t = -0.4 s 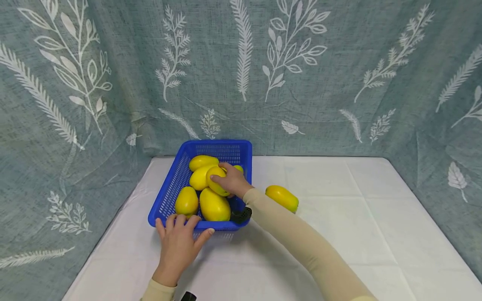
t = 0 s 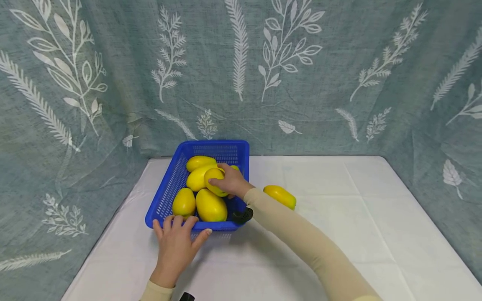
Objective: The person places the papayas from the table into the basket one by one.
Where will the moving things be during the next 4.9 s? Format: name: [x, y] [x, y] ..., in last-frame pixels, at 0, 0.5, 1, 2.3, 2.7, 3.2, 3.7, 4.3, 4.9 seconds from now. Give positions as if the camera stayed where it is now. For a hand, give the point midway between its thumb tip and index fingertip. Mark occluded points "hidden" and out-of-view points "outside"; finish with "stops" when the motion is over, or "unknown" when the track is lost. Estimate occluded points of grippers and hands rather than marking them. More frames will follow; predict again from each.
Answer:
yellow papaya: [280, 197] [280, 197] [280, 197] [277, 199] [275, 199] [275, 198] [265, 160] [228, 185] [224, 201]
right hand: [205, 171] [220, 162] [268, 150] [262, 189] [260, 190] [261, 188] [257, 151] [218, 173] [212, 191]

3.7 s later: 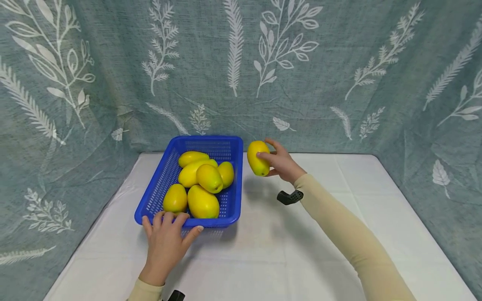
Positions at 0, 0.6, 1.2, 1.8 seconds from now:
yellow papaya: [259, 158] [221, 182] [216, 199] [219, 198]
right hand: [251, 148] [210, 170] [204, 188] [211, 183]

